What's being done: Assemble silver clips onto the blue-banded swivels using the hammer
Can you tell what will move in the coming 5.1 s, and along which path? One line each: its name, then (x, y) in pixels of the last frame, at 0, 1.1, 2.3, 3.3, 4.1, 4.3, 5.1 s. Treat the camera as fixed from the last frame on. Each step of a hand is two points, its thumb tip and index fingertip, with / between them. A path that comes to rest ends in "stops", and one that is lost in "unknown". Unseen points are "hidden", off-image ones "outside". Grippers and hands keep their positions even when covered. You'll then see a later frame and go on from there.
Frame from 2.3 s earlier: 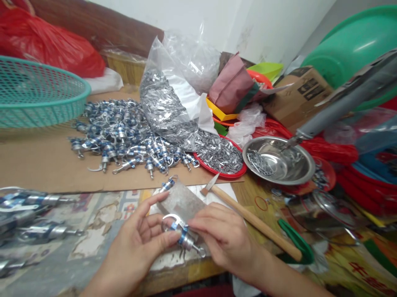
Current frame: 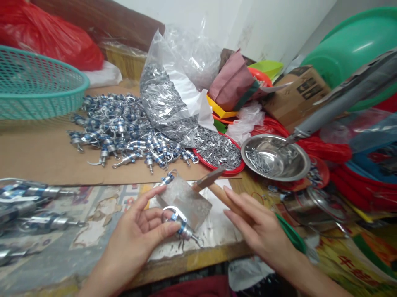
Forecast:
wooden-handled hammer: (239, 211) (235, 202) stops
blue-banded swivel: (183, 228) (188, 226) (188, 219) (182, 226) stops
left hand: (181, 219)/(168, 191) (180, 227)/(183, 229) (181, 220)/(181, 207) (177, 218)/(182, 226) (176, 218)/(164, 191) stops
right hand: (229, 213)/(218, 189) (218, 162)/(219, 156) (202, 185)/(197, 187) (199, 230)/(183, 232) (212, 159)/(214, 156) (213, 160)/(213, 156) (190, 216)/(186, 221)

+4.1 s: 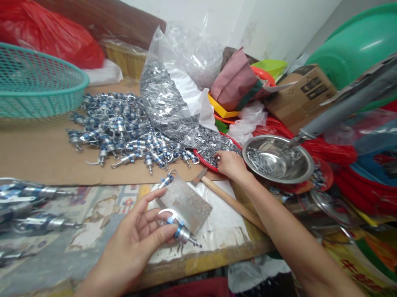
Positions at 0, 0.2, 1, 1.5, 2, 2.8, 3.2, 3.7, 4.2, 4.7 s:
wooden-handled hammer: (236, 205) (236, 205) (236, 205) (236, 205) (236, 205) (236, 205) (236, 205) (234, 212) (229, 232) (234, 214)
left hand: (175, 221)/(164, 192) (175, 219)/(163, 191) (179, 220)/(165, 190) (179, 221)/(166, 191) (178, 220)/(166, 191) (179, 220)/(166, 190) (180, 221)/(166, 191) (180, 221)/(166, 191) (181, 221)/(163, 189) (174, 224)/(177, 222)
right hand: (214, 160)/(215, 157) (214, 161)/(215, 157) (190, 220)/(185, 224) (179, 216)/(169, 221) (188, 207)/(176, 202) (176, 214)/(172, 220) (206, 192)/(201, 188) (233, 222)/(226, 202) (237, 239)/(216, 218) (224, 162)/(222, 157)

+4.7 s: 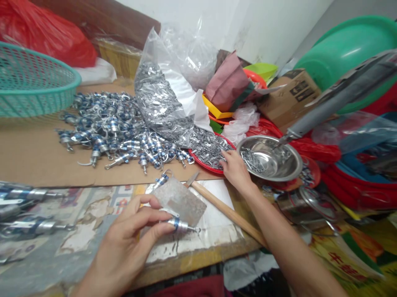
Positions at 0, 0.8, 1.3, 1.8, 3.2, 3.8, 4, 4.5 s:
small silver clip: hidden (186, 201) (170, 221) (172, 220) hidden hidden hidden hidden
left hand: (169, 223)/(173, 221) (172, 221)/(179, 196) (171, 222)/(178, 224) (174, 225)/(178, 230) (175, 222)/(163, 194) (176, 224)/(165, 195) stops
right hand: (219, 162)/(217, 157) (192, 197)/(192, 203) (182, 240)/(177, 227) (190, 234)/(177, 235) (217, 156)/(217, 153) (186, 220)/(177, 214) (183, 215)/(172, 207) (186, 222)/(174, 219)

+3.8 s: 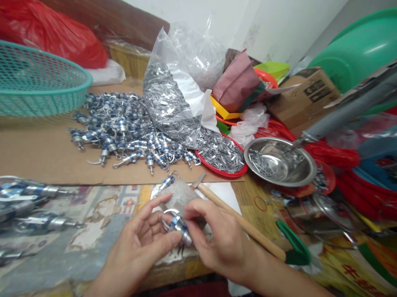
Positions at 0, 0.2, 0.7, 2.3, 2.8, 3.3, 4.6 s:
wooden-handled hammer: (236, 217) (236, 217) (236, 217) (237, 240) (237, 209) (247, 216) (247, 216)
blue-banded swivel: (180, 228) (180, 228) (180, 228) (185, 234) (109, 213) (30, 190) (30, 190)
blue-banded swivel: (105, 149) (105, 149) (105, 149) (105, 149) (105, 149) (91, 150) (70, 135)
right hand: (192, 224)/(183, 218) (189, 218)/(179, 210) (192, 227)/(180, 223) (246, 251)/(230, 221) (230, 211)/(227, 195) (224, 165)/(223, 161) unknown

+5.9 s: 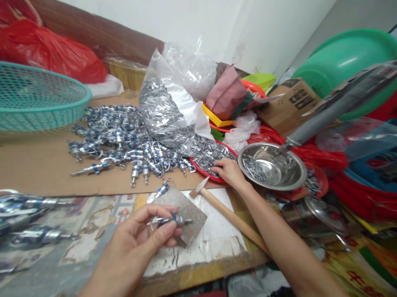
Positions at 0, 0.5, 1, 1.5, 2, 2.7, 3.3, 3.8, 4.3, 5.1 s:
wooden-handled hammer: (234, 219) (234, 219) (234, 219) (234, 219) (234, 219) (234, 219) (234, 219) (234, 219) (234, 219) (220, 246)
blue-banded swivel: (172, 220) (184, 228) (173, 232) (175, 230) (175, 238) (176, 244) (174, 240) (172, 239) (170, 240) (175, 245)
left hand: (173, 217)/(172, 218) (180, 227)/(184, 215) (178, 234)/(183, 218) (169, 233)/(171, 235) (175, 235)/(174, 226) (176, 233)/(160, 200) (173, 233)/(158, 200) (172, 233)/(158, 201) (173, 232)/(159, 201) (173, 233)/(153, 199)
right hand: (211, 165)/(212, 161) (208, 172)/(203, 170) (176, 228)/(175, 226) (188, 248)/(173, 250) (177, 246)/(173, 239) (217, 167)/(219, 162) (183, 223)/(179, 228) (180, 242)/(175, 246) (187, 251)/(176, 250) (233, 253)/(207, 231)

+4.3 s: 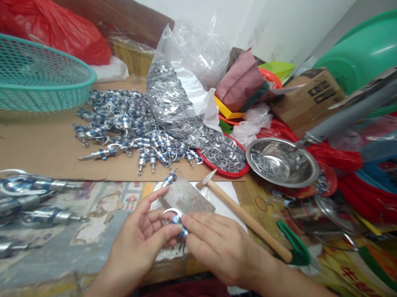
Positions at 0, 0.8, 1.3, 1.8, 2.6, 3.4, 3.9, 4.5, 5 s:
wooden-handled hammer: (243, 214) (238, 238) (231, 205) (235, 216) stops
blue-banded swivel: (182, 229) (185, 232) (188, 231) (194, 228) (187, 223) (187, 231) (186, 233) (187, 239) (188, 243)
left hand: (184, 221)/(167, 190) (184, 222)/(162, 187) (182, 223)/(182, 218) (183, 228)/(195, 223) (185, 229)/(196, 214) (182, 223)/(189, 227) (181, 226)/(184, 239) (185, 224)/(186, 234) (182, 232)/(186, 249)
right hand: (200, 241)/(187, 238) (244, 245)/(221, 222) (216, 202)/(212, 187) (227, 155)/(226, 155) (199, 225)/(201, 218) (206, 240)/(188, 237) (203, 239)/(188, 237) (188, 257)/(179, 269) (205, 261)/(186, 257)

